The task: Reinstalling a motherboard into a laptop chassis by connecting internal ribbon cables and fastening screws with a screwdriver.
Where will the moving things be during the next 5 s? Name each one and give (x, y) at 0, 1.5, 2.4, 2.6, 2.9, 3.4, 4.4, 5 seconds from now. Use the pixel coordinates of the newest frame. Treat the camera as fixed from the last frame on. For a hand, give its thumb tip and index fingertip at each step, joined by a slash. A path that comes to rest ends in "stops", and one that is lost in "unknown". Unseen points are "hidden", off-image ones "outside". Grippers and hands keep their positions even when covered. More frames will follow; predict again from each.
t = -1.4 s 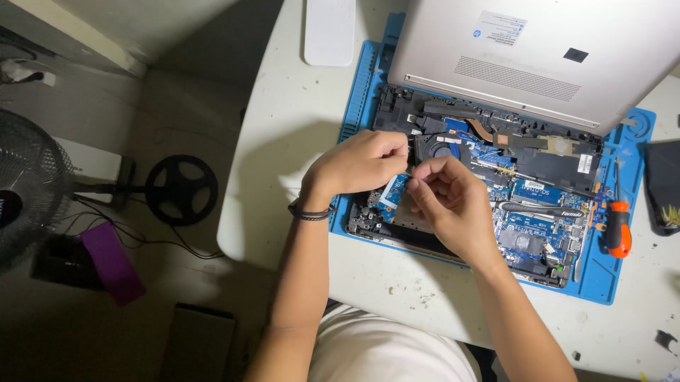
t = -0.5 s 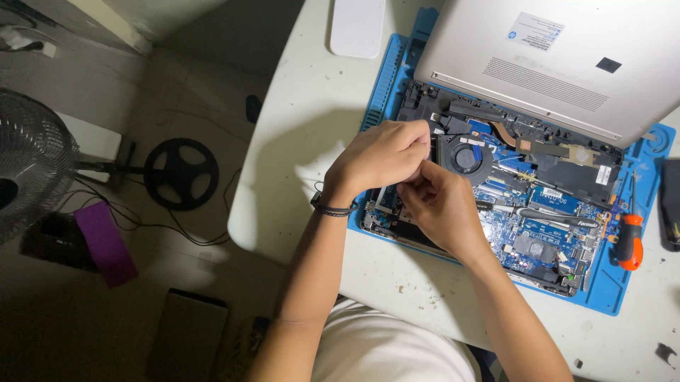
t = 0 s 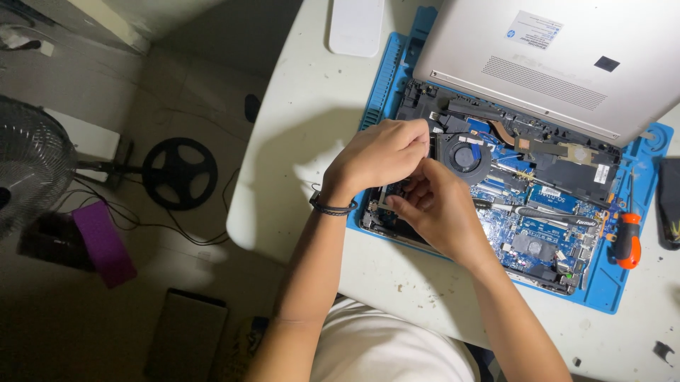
left hand: (414, 144)/(411, 161) (415, 140)/(405, 165) (404, 165)/(403, 171) (391, 170)/(404, 172) (385, 170)/(396, 171) (385, 172)/(396, 171) (384, 177)/(387, 173) (383, 177)/(391, 173)
right hand: (394, 201)/(405, 184) (391, 204)/(408, 186) (393, 194)/(407, 180) (395, 197)/(408, 180) (397, 195)/(404, 174) (386, 211)/(405, 177) stops

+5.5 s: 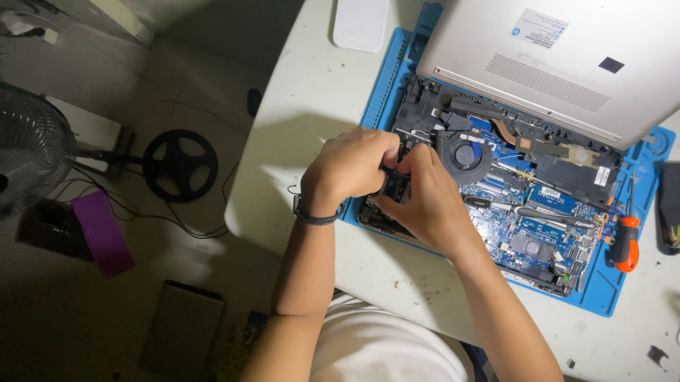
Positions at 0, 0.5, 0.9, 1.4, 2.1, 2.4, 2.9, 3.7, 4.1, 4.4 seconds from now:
left hand: (379, 167)/(386, 169) (379, 169)/(386, 168) (387, 128)/(391, 115) (387, 127)/(394, 128) (366, 161)/(372, 172) (367, 166)/(373, 172) (368, 166)/(371, 171) (374, 168)/(373, 170) (374, 168)/(374, 172) (378, 172)/(373, 168)
right hand: (383, 201)/(405, 173) (385, 205)/(407, 173) (393, 197)/(408, 170) (399, 191)/(406, 171) (387, 196)/(385, 176) (391, 192)/(391, 172) (383, 203)/(388, 174) (381, 204)/(395, 174) (386, 199)/(398, 165) (387, 203)/(399, 174)

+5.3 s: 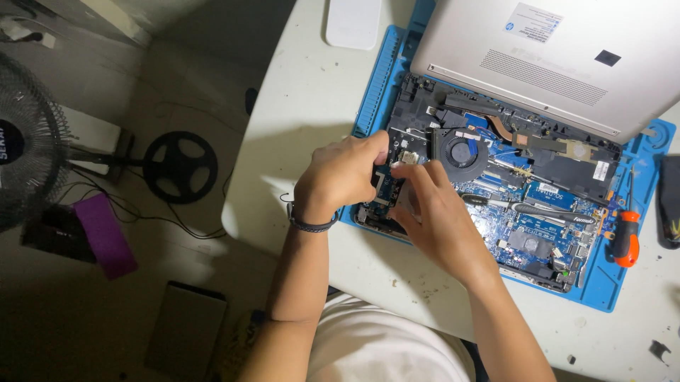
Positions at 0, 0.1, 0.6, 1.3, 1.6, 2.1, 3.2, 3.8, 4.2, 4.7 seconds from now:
small blue board with white ribbon cable: (386, 185) (387, 185) (388, 185) (388, 186) (388, 186) (389, 186) (389, 183) (396, 189) (400, 189) (401, 189)
left hand: (363, 185)/(378, 163) (365, 190)/(379, 165) (369, 193)/(382, 168) (361, 190)/(377, 168) (362, 189)/(383, 167) (364, 189)/(380, 166) (361, 191)/(381, 167) (368, 176)/(372, 177) (367, 174)/(369, 180) (374, 166)/(374, 169)
right hand: (397, 211)/(397, 177) (414, 215)/(404, 195) (416, 210)/(408, 205) (382, 207)/(402, 170) (389, 202)/(405, 173) (381, 202)/(407, 174) (380, 203)/(405, 174) (404, 189)/(421, 184) (415, 191)/(421, 184) (379, 220)/(379, 212)

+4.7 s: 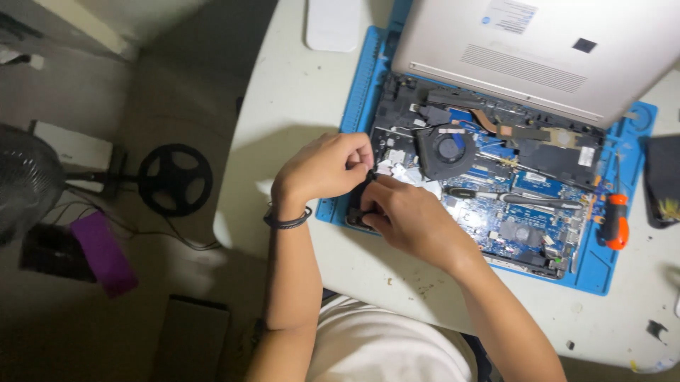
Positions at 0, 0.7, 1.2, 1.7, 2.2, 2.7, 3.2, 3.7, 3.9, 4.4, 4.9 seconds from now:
black precision screwdriver with blue cap: (537, 171) (537, 171) (537, 171) (529, 169) (538, 174) (499, 161) (425, 188) (410, 195) (409, 198) (405, 204) (401, 208)
left hand: (361, 165)/(362, 168) (384, 152)/(390, 152) (485, 191)/(490, 184) (471, 171)/(481, 149) (508, 166)/(506, 166) (430, 159)/(428, 169) (403, 135)/(413, 148) (396, 135)/(409, 148) (396, 135)/(412, 148) (399, 141)/(416, 153) (396, 141)/(415, 154)
right hand: (370, 218)/(370, 211) (443, 204)/(437, 196) (542, 206)/(538, 194) (536, 172)/(539, 171) (570, 165)/(552, 172) (549, 152)/(565, 143) (452, 182)/(453, 166) (425, 189)/(425, 174) (417, 199)/(417, 182) (416, 209)/(414, 193) (413, 214)/(410, 195)

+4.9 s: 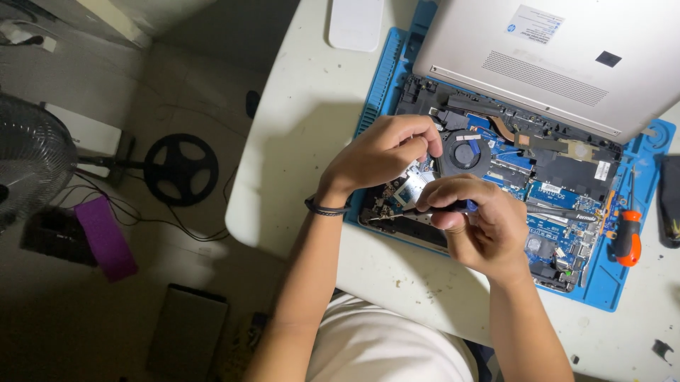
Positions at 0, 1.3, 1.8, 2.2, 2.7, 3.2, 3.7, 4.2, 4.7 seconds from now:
black precision screwdriver with blue cap: (422, 212) hidden hidden (377, 221) (378, 216) (380, 213) (376, 211) (396, 200) (393, 201)
left hand: (419, 146)/(438, 159) (422, 151)/(440, 166) (418, 150)/(438, 165) (426, 164)/(435, 171) (433, 168)/(424, 167) (430, 151)/(415, 165) (422, 151)/(428, 166) (427, 152)/(426, 167) (443, 164)/(432, 174)
right hand: (437, 219)/(435, 200) (380, 223)/(358, 217) (381, 228)/(341, 239) (390, 214)/(356, 218) (396, 206)/(365, 206) (398, 226)/(367, 206) (387, 209)/(376, 210) (407, 199)/(403, 188) (401, 202)/(394, 192)

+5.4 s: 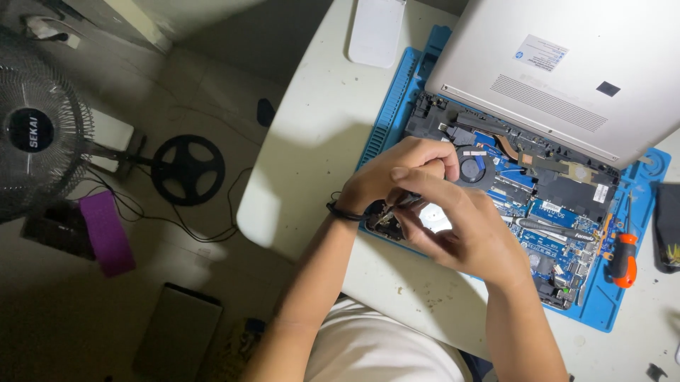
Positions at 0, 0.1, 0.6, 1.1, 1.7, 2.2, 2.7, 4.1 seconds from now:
black precision screwdriver with blue cap: (399, 203) (393, 205) (393, 216) (406, 209) (411, 213) (418, 212) (420, 211) (465, 199)
left hand: (440, 169)/(445, 182) (439, 165)/(444, 183) (442, 171)/(436, 183) (447, 172)/(444, 185) (447, 170)/(439, 180) (445, 167)/(429, 176) (443, 171)/(424, 171) (437, 134)/(452, 156)
right hand: (402, 218)/(403, 182) (406, 211)/(392, 189) (392, 226)/(384, 204) (423, 210)/(400, 195) (415, 212)/(406, 208) (423, 210)/(410, 203) (431, 207)/(417, 213) (493, 196)/(496, 177)

